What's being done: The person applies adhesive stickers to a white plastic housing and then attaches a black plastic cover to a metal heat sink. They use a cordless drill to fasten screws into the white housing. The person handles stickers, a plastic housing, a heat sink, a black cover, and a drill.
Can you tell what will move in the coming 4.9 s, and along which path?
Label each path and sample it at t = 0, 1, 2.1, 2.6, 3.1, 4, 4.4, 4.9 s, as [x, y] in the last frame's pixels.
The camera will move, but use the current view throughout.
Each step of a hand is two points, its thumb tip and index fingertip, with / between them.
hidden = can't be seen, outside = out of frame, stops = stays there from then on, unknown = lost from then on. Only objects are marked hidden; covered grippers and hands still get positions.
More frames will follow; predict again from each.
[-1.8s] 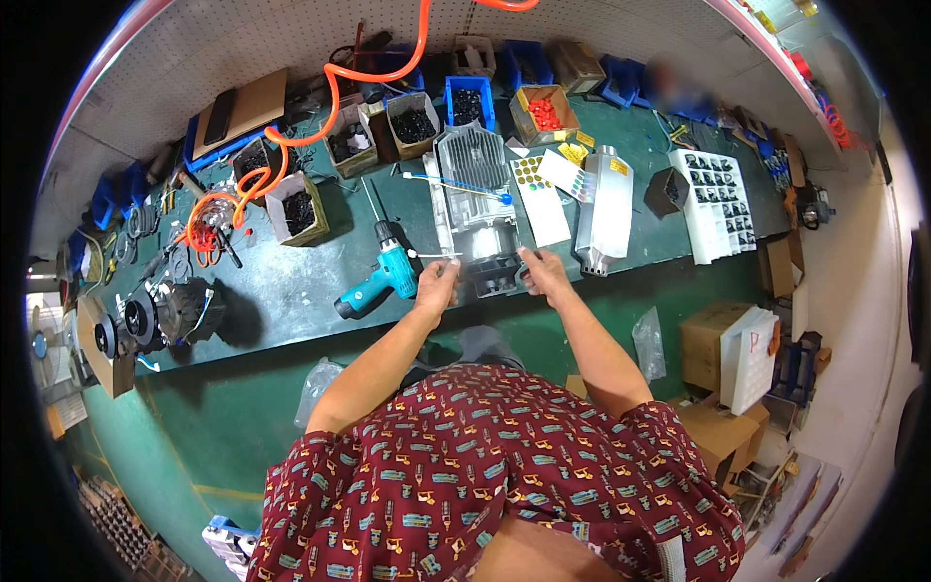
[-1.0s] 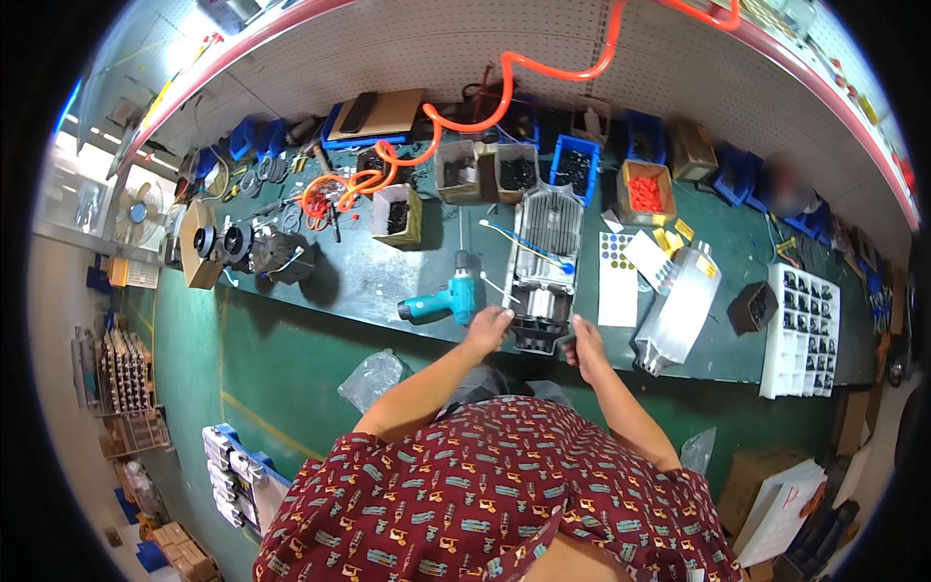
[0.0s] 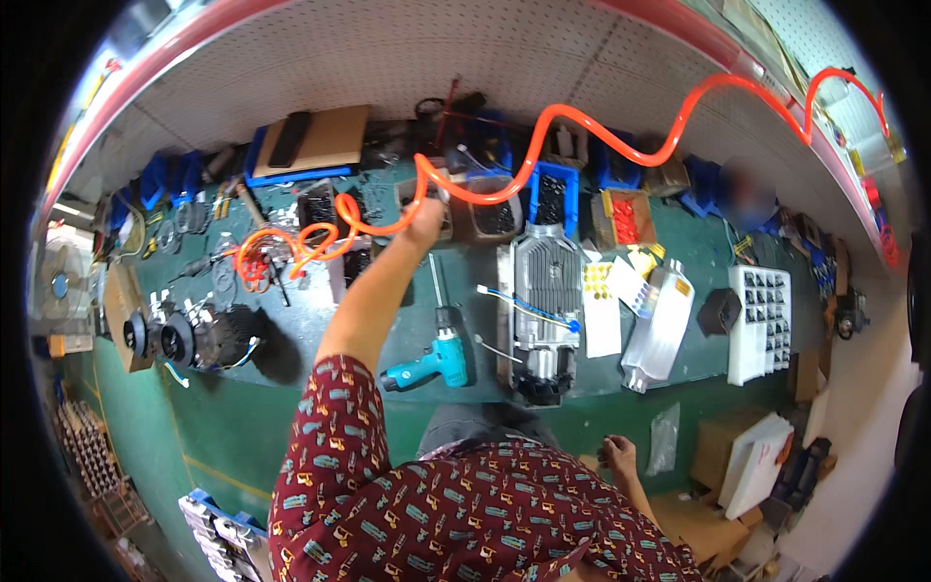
left hand: [434, 215]/[440, 208] [442, 351]/[438, 344] [492, 349]/[481, 353] [494, 349]/[482, 354] [484, 348]/[479, 356] [454, 426]/[453, 427] [478, 400]/[476, 399] [421, 358]/[418, 359]
right hand: [606, 440]/[604, 440] [474, 358]/[472, 335] [548, 353]/[540, 350] [544, 355]/[538, 350] [556, 356]/[549, 350] [595, 216]/[596, 216] [613, 215]/[611, 212] [638, 295]/[635, 291]

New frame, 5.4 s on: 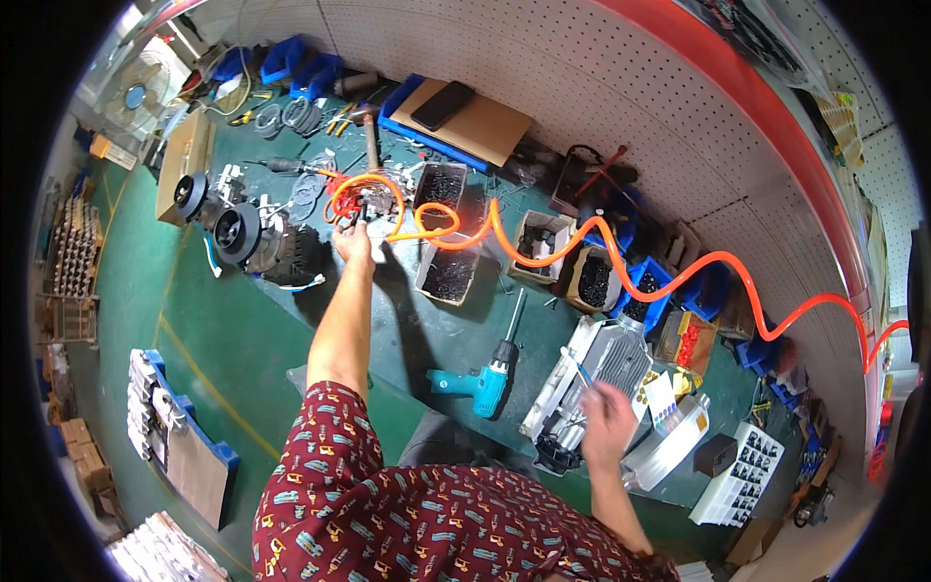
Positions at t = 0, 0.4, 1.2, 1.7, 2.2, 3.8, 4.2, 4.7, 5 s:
thin sensor wire with white connector: hidden [343, 160] [490, 362] [543, 415] [612, 415] [640, 393] [601, 359] stops
left hand: [356, 221]/[343, 223] [332, 149]/[343, 148] [455, 345]/[472, 355] [550, 391]/[549, 410] [607, 425]/[595, 429] [635, 405]/[633, 410] [593, 372]/[588, 381] [595, 376]/[588, 372] [600, 383]/[601, 363]
right hand: [585, 396]/[588, 382] [504, 301]/[503, 291] [511, 378]/[515, 373] [577, 394]/[548, 402] [633, 410]/[615, 403] [652, 385]/[646, 378] [622, 350]/[619, 343] [611, 354]/[623, 347] [606, 355]/[619, 344]

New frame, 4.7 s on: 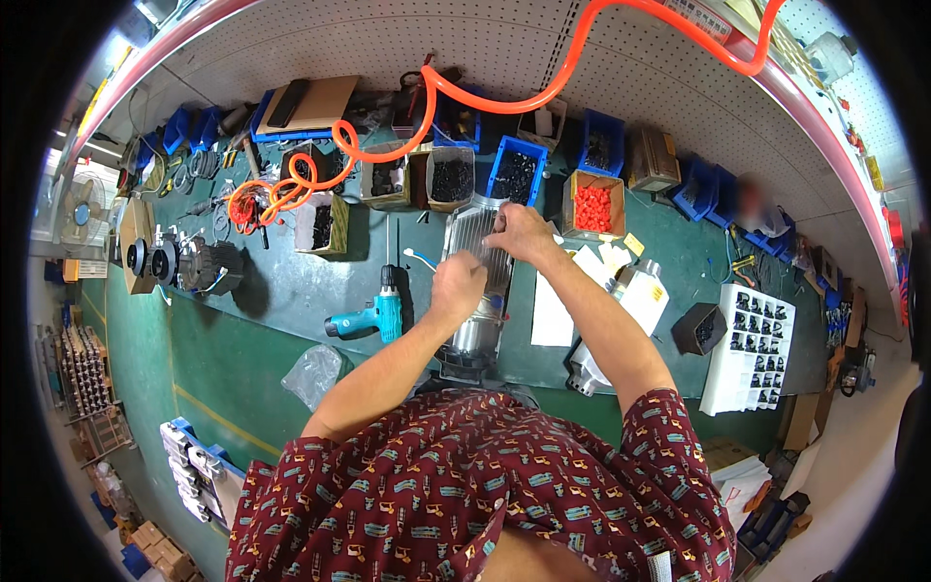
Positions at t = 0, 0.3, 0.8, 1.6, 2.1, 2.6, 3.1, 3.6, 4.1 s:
small metal spring clip: hidden hidden hidden [528, 161] [513, 165] [497, 176] [491, 190] [485, 213] hidden
left hand: [479, 269]/[474, 268] [482, 273]/[480, 253] stops
right hand: [490, 242]/[505, 231] [488, 244]/[501, 230] [536, 186]/[525, 188] [527, 170]/[521, 166] [518, 171]/[512, 162] [506, 177]/[497, 168] [498, 194]/[491, 190] [491, 218]/[486, 214] [492, 241]/[484, 238]

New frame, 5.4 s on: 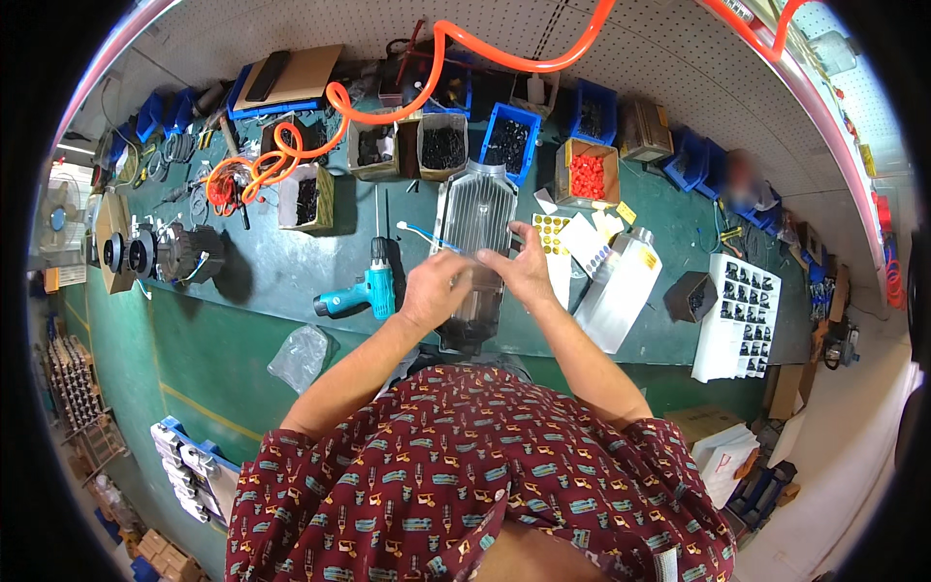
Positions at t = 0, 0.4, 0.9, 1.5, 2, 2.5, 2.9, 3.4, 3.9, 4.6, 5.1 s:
left hand: [471, 276]/[476, 264] [485, 286]/[485, 277] [480, 281]/[478, 266] [473, 271]/[466, 257] [466, 282]/[466, 258] [474, 293]/[477, 272] [476, 296]/[478, 282] [481, 297]/[484, 280] [418, 272]/[424, 256] [504, 292]/[507, 284] [569, 336]/[567, 330]
right hand: [482, 255]/[515, 226] [483, 252]/[518, 226] [485, 253]/[516, 224] [488, 252]/[516, 226] [487, 254]/[515, 224] [485, 254]/[515, 224] [489, 256]/[517, 225] [510, 250]/[523, 233] [552, 345]/[551, 342] [696, 335]/[699, 332] [709, 307]/[708, 303]

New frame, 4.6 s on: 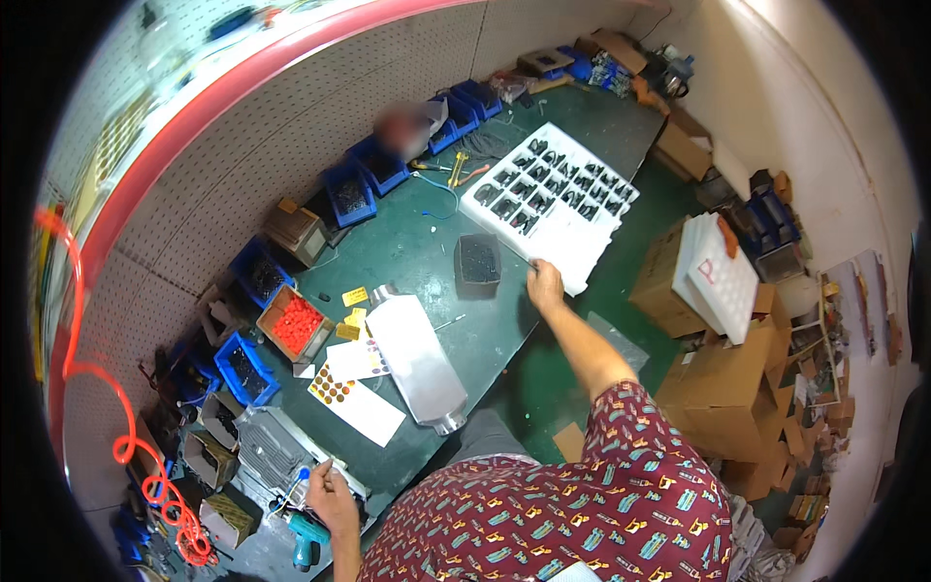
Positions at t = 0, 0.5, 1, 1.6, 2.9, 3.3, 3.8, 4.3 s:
black plastic cover with wires: hidden [514, 226] [480, 261] [397, 541] [375, 548] [383, 552] [350, 558] [330, 572]
left hand: [332, 475]/[328, 467] [394, 452]/[391, 448] [411, 413]/[397, 397] [352, 531]/[345, 531] [374, 569]/[370, 550] [399, 563]/[369, 542] [377, 566]/[330, 544] outside/[314, 560]
right hand: [525, 271]/[526, 263] [515, 232]/[511, 230] [498, 251]/[499, 243] [362, 538]/[352, 520] [357, 537]/[376, 541] [349, 522]/[370, 535] [354, 503]/[350, 511] [337, 524]/[336, 519]

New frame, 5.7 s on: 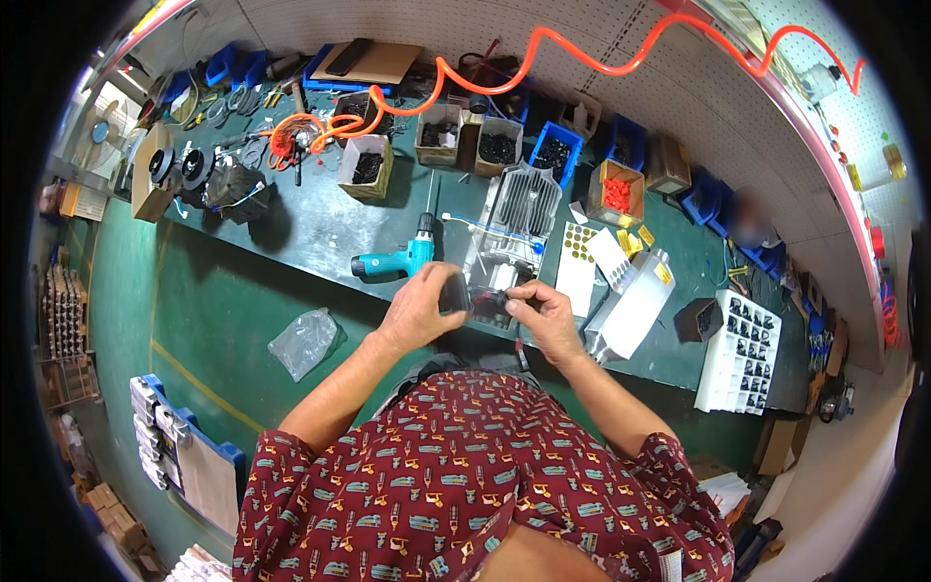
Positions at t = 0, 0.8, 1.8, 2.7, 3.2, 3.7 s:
left hand: [462, 313]/[456, 270] [458, 308]/[459, 257] [465, 307]/[469, 255] [467, 315]/[477, 261] [488, 257]/[504, 241] [550, 256]/[552, 252]
right hand: [507, 302]/[504, 296] [475, 252]/[470, 251] [487, 268]/[485, 267] [488, 274]/[485, 274] [441, 317]/[455, 311] [458, 321]/[467, 308]

